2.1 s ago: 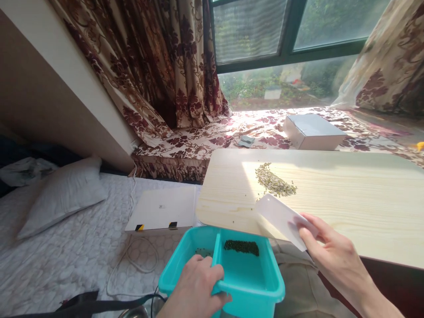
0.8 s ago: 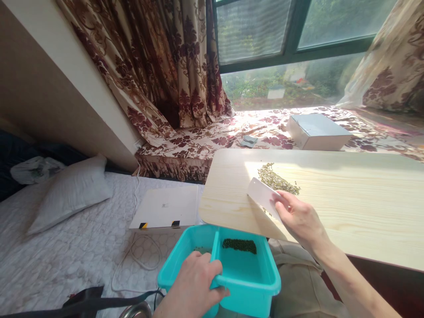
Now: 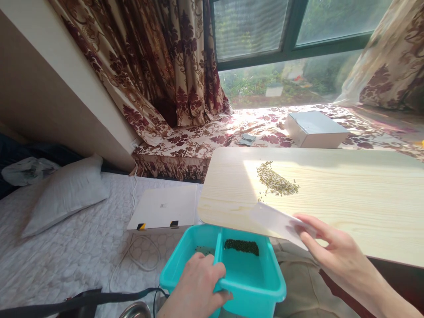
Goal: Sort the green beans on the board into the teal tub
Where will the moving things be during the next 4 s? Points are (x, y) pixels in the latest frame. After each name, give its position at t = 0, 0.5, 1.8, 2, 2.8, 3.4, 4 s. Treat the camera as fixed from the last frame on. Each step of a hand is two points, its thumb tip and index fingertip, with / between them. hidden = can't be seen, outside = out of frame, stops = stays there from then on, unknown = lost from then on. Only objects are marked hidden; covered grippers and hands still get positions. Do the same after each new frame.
teal two-compartment tub: (222, 269) (246, 274) (240, 269) (240, 270) (249, 274) (256, 275) (251, 273)
white plastic scraper: (282, 224) (305, 226) (296, 221) (297, 220) (306, 220) (292, 215) (290, 219)
left hand: (228, 297)/(218, 286) (251, 312)/(238, 296) (246, 301)/(234, 285) (245, 301)/(234, 285) (255, 312)/(240, 291) outside/(246, 293) (261, 315)/(244, 289)
right hand: (299, 229)/(288, 219) (322, 232)/(312, 221) (315, 227)/(304, 217) (315, 227)/(303, 216) (322, 227)/(312, 215) (308, 220)/(297, 211) (307, 223)/(297, 213)

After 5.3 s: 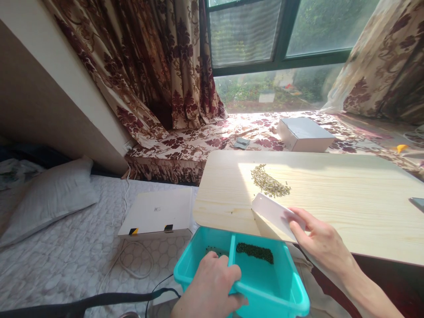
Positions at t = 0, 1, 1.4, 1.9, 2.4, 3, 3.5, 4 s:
teal two-compartment tub: (238, 272) (213, 268) (236, 270) (246, 272) (243, 272) (238, 273) (230, 263) (257, 270)
white plastic scraper: (278, 216) (243, 219) (293, 220) (292, 223) (286, 223) (281, 222) (289, 237) (300, 222)
left hand: (246, 304)/(232, 289) (219, 292)/(209, 284) (241, 303)/(229, 287) (252, 308)/(239, 288) (248, 308)/(236, 290) (244, 304)/(231, 287) (235, 293)/(225, 278) (253, 295)/(249, 292)
right hand: (294, 219)/(284, 210) (257, 217)/(249, 216) (308, 224)/(301, 215) (307, 226)/(298, 218) (302, 226)/(292, 217) (297, 226)/(287, 218) (307, 243)/(295, 232) (314, 225)/(306, 217)

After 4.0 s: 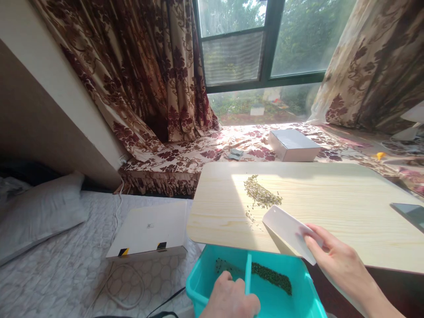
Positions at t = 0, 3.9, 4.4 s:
teal two-compartment tub: (253, 288) hidden (244, 291)
white plastic scraper: (291, 232) (263, 222) (277, 225)
right hand: (304, 235)/(297, 227) (275, 231)/(267, 223) (291, 230)/(282, 221)

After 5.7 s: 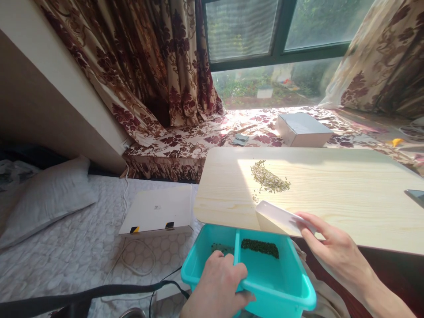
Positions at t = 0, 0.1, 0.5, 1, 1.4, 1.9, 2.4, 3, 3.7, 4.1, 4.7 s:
teal two-compartment tub: (244, 269) (244, 269) (240, 267) (242, 267) (248, 268) (260, 272) (250, 266) (236, 257) (233, 262) (226, 262) (231, 254)
white plastic scraper: (284, 218) (285, 218) (292, 215) (293, 231) (291, 215) (268, 215) (281, 208) (276, 204) (273, 211) (264, 219) (277, 200)
left hand: (253, 301)/(239, 284) (252, 301)/(238, 284) (247, 297)/(235, 281) (249, 296)/(237, 280) (254, 298)/(242, 283) (270, 304)/(255, 285) (258, 308)/(244, 286) (234, 279)/(229, 277) (239, 297)/(228, 278) (232, 293)/(222, 279) (227, 272)/(226, 274)
right hand: (302, 225)/(292, 214) (303, 224)/(293, 214) (311, 222)/(301, 213) (308, 235)/(299, 228) (307, 220)/(299, 211) (284, 220)/(274, 212) (295, 215)/(286, 206) (290, 210)/(281, 202) (286, 214)/(277, 206) (279, 221)/(270, 214) (289, 203)/(281, 196)

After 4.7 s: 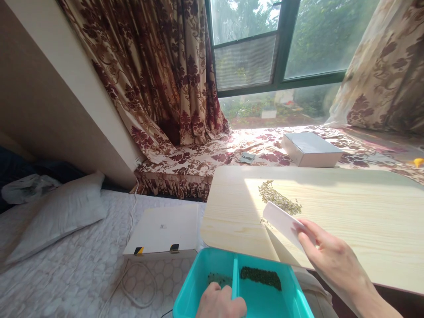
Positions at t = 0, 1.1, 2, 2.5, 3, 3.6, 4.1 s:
teal two-compartment tub: (240, 289) (241, 295) (235, 296) (228, 293) (224, 293) stops
white plastic scraper: (288, 225) (279, 242) (269, 235) (270, 234) (263, 234) (270, 215) (262, 224)
left hand: (235, 312)/(235, 315) outside/(238, 317) outside/(232, 316) outside/(226, 312) outside/(223, 315) outside/(220, 317) outside/(219, 315)
right hand: (301, 229)/(291, 221) (295, 249)/(284, 238) (282, 238)/(272, 231) (281, 237)/(273, 230) (276, 236)/(268, 230) (284, 222)/(276, 214) (273, 225)/(265, 220)

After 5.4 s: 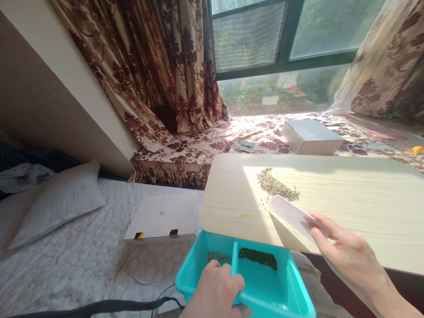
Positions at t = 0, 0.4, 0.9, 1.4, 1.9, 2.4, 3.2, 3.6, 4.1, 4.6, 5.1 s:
teal two-compartment tub: (241, 277) (242, 280) (262, 280) (266, 282) (256, 277) (253, 269) (237, 270) (235, 267) (238, 272) stops
white plastic scraper: (297, 220) (287, 223) (275, 224) (264, 234) (288, 220) (250, 225) (290, 205) (288, 205) (287, 214) (293, 218) (286, 218)
left hand: (246, 313)/(235, 298) (249, 315)/(236, 298) outside/(259, 305) outside/(265, 302) (260, 314)/(250, 299) (255, 298)/(249, 290) (241, 296)/(232, 289) (234, 286)/(231, 287) (245, 309)/(233, 290) stops
right hand: (313, 226)/(304, 217) (304, 229)/(294, 219) (289, 228)/(280, 220) (279, 237)/(267, 231) (302, 225)/(292, 216) (264, 227)/(255, 223) (305, 212)/(299, 207) (302, 211)/(294, 206) (305, 221)/(297, 216) (310, 226)/(301, 219) (302, 224)/(294, 218)

